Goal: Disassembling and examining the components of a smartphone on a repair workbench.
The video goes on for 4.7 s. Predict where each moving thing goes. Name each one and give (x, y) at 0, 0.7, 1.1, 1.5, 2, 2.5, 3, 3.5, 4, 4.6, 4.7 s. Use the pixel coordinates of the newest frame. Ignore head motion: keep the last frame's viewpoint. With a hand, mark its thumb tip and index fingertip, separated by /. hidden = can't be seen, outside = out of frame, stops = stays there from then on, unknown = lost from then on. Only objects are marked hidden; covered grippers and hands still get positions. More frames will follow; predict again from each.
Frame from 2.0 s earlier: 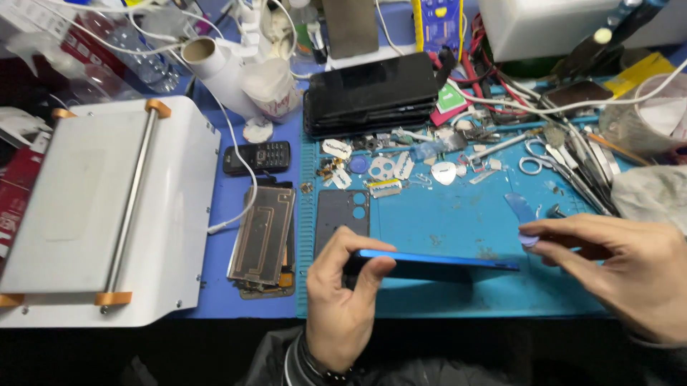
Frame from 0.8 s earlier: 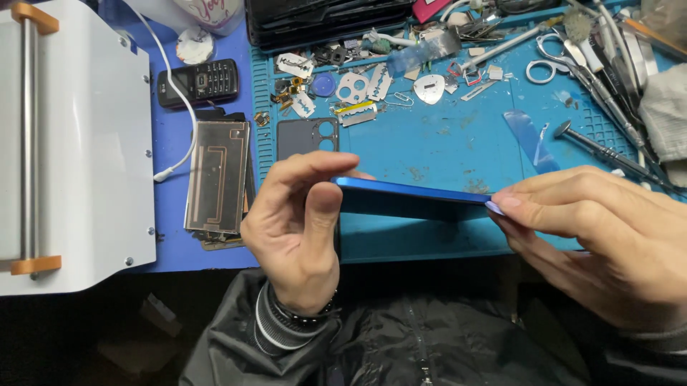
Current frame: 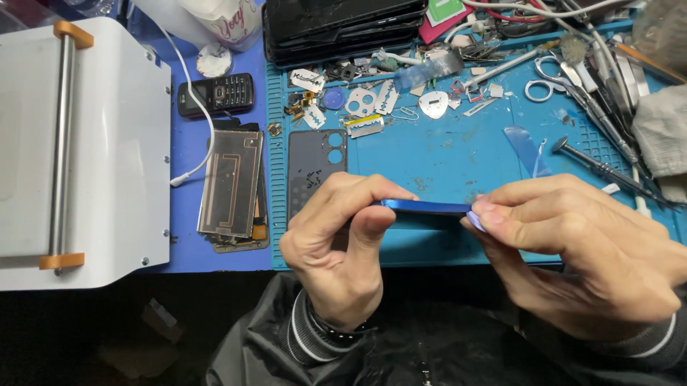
blue smartphone: (429, 209) (450, 232) (434, 221) (442, 218) (454, 207) (464, 214) (464, 217) (471, 207) (462, 208) (492, 203) (502, 200)
purple pry pick: (476, 222) (488, 236) (505, 216) (506, 212) (528, 199) (548, 212) (532, 214) (515, 210) (509, 218) (561, 199) (568, 198)
left hand: (392, 204)/(403, 196) (470, 229)/(465, 217) (492, 205)/(473, 198) (496, 197)/(476, 200) (502, 203)/(495, 192) (486, 212)/(471, 215) (485, 214)/(480, 217) (446, 204)/(456, 153) (430, 211)/(482, 196) (477, 206)/(509, 193) (491, 203)/(519, 191)
right hand: (466, 213)/(490, 219) (473, 235)/(502, 235) (484, 219)/(531, 223) (485, 212)/(537, 221) (510, 202)/(573, 209) (525, 219)/(590, 220) (537, 224)/(542, 228) (536, 230)/(519, 222) (510, 238)/(520, 234) (567, 211)/(575, 190) (573, 205)/(585, 189)

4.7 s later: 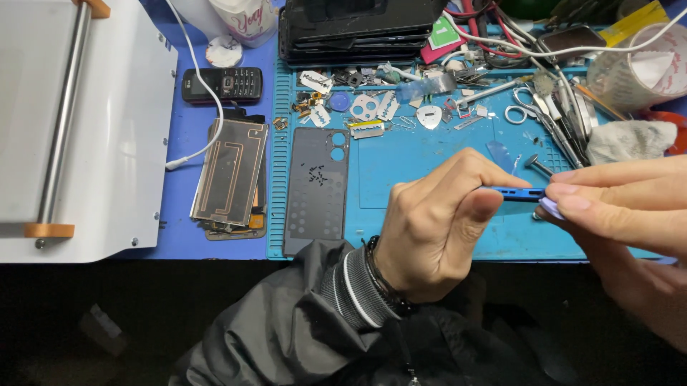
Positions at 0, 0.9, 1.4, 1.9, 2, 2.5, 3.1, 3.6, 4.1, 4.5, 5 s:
blue smartphone: (509, 195) (531, 204) (528, 198) (522, 212) (519, 209) (488, 202) (478, 210) (477, 207) (477, 209) (462, 212) (440, 208)
purple pry pick: (551, 208) (574, 223) (578, 212) (588, 228) (577, 228) (568, 231) (570, 228) (553, 221) hidden hidden hidden
left hand: (503, 195)/(521, 190) (573, 205)/(563, 202) (551, 217)/(544, 165) (501, 213)/(518, 185) (501, 208)/(513, 185) (531, 200)/(530, 191) (535, 209)/(527, 200) (509, 210)/(496, 178) (458, 219)/(454, 201) (456, 221)/(452, 202) (443, 221)/(438, 191)
right hand: (554, 215)/(567, 200) (569, 231)/(582, 219) (574, 223)/(591, 204) (575, 230)/(615, 232) (563, 232)/(599, 234) (551, 229)/(596, 238) (555, 221)/(591, 236) (572, 251)/(556, 226) (546, 234)/(538, 225) (513, 241)/(496, 223) (478, 228)/(465, 216)

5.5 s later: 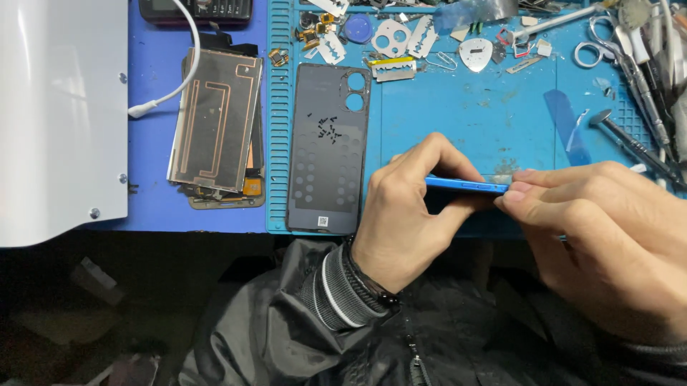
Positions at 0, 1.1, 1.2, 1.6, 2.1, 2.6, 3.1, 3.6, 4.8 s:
blue smartphone: (472, 187) (445, 188) (449, 185) (495, 191) (477, 186) (470, 186) (461, 187) (458, 184) (454, 182)
purple pry pick: hidden hidden hidden (574, 197) (517, 199) (506, 199) (478, 200) (469, 198) (464, 197)
left hand: (480, 201)/(465, 187) (465, 199)/(469, 184) (464, 200)/(467, 182) (479, 203)/(465, 178) (478, 199)/(462, 179) (476, 201)/(463, 178) (469, 207)/(464, 180) (469, 208)/(461, 179) (461, 205)/(461, 113)
right hand: (509, 198)/(512, 209) (467, 193)/(458, 199) (469, 195)/(460, 198) (579, 216)/(584, 188) (525, 206)/(524, 200) (516, 199)/(516, 198) (486, 187)/(487, 200) (478, 192)/(474, 198) (472, 199)/(472, 199)

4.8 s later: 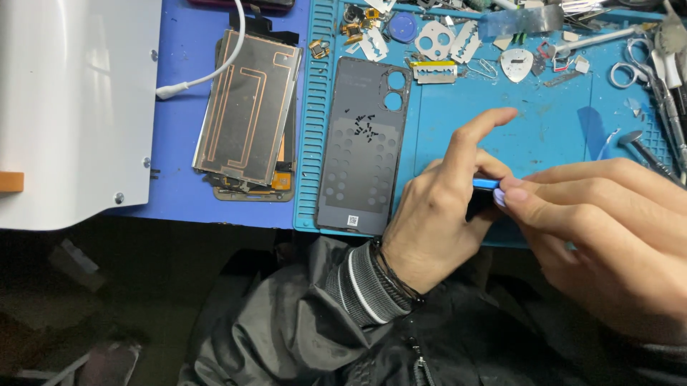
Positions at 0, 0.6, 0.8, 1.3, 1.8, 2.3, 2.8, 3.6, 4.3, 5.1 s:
blue smartphone: (486, 184) (550, 200) (684, 207) outside outside outside outside (619, 194) (605, 153) (540, 165)
purple pry pick: (500, 198) (574, 221) outside (686, 172) outside outside (667, 174) (649, 195) hidden hidden
left hand: (486, 208)/(505, 114) (506, 216)/(595, 113) (651, 211)/outside outside outside outside unknown
right hand: (507, 202)/(510, 201) (617, 230)/(593, 198) (670, 226)/outside outside outside outside outside outside outside (574, 220)/(593, 123)

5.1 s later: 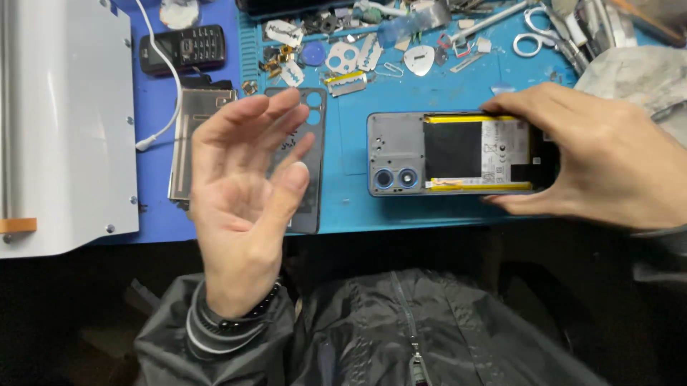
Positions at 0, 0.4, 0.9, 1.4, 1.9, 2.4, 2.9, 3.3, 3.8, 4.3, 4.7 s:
blue smartphone: (462, 154) (433, 176) (437, 182) (435, 178) (431, 164) (429, 136) (468, 187) (443, 187) (439, 189) (392, 147) (395, 161)
white cloth rag: (639, 80) (639, 80) (639, 80) (639, 80) (639, 80) (639, 80) (639, 80) (639, 80) outside outside outside
left hand: (320, 182)/(269, 103) (389, 227)/(373, 141) (379, 219)/(370, 150) (378, 220)/(371, 146) (409, 228)/(365, 60) (424, 218)/(445, 54) (560, 261)/(532, 116) (533, 237)/(512, 136) (526, 242)/(510, 142) (242, 132)/(432, 26) (258, 97)/(432, 39)
right hand: (512, 200)/(491, 108) (481, 211)/(459, 130) (479, 214)/(460, 136) (477, 209)/(451, 131) (467, 212)/(460, 115) (414, 215)/(446, 96) outside (607, 163)/(610, 144) (647, 114)/(652, 79) (566, 125)/(542, 102) (555, 131)/(527, 108)

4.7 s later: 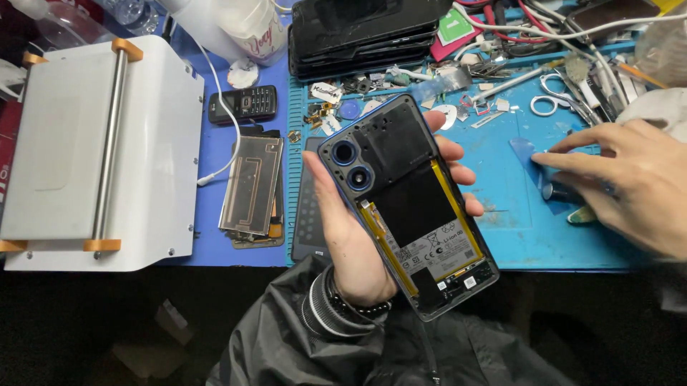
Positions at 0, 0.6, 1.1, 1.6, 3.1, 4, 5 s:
blue smartphone: (408, 206) (446, 217) (471, 239) (465, 229) (493, 220) (482, 221) (487, 217)
purple pry pick: (577, 168) (580, 170) (585, 177) hidden (572, 217) (540, 216) (614, 214)
left hand: (300, 154)/(437, 112) (430, 294)/(471, 146) (558, 287)/(537, 194) (531, 273)/(522, 182) (481, 215)/(506, 200) (479, 218)/(502, 203) (486, 220)/(510, 202)
right hand: (572, 180)/(542, 159) (601, 173)/(596, 149) (587, 185)/(594, 156) (589, 192)/(583, 172) (581, 226)/(602, 208) (580, 231)/(555, 211) (620, 220)/(630, 193)

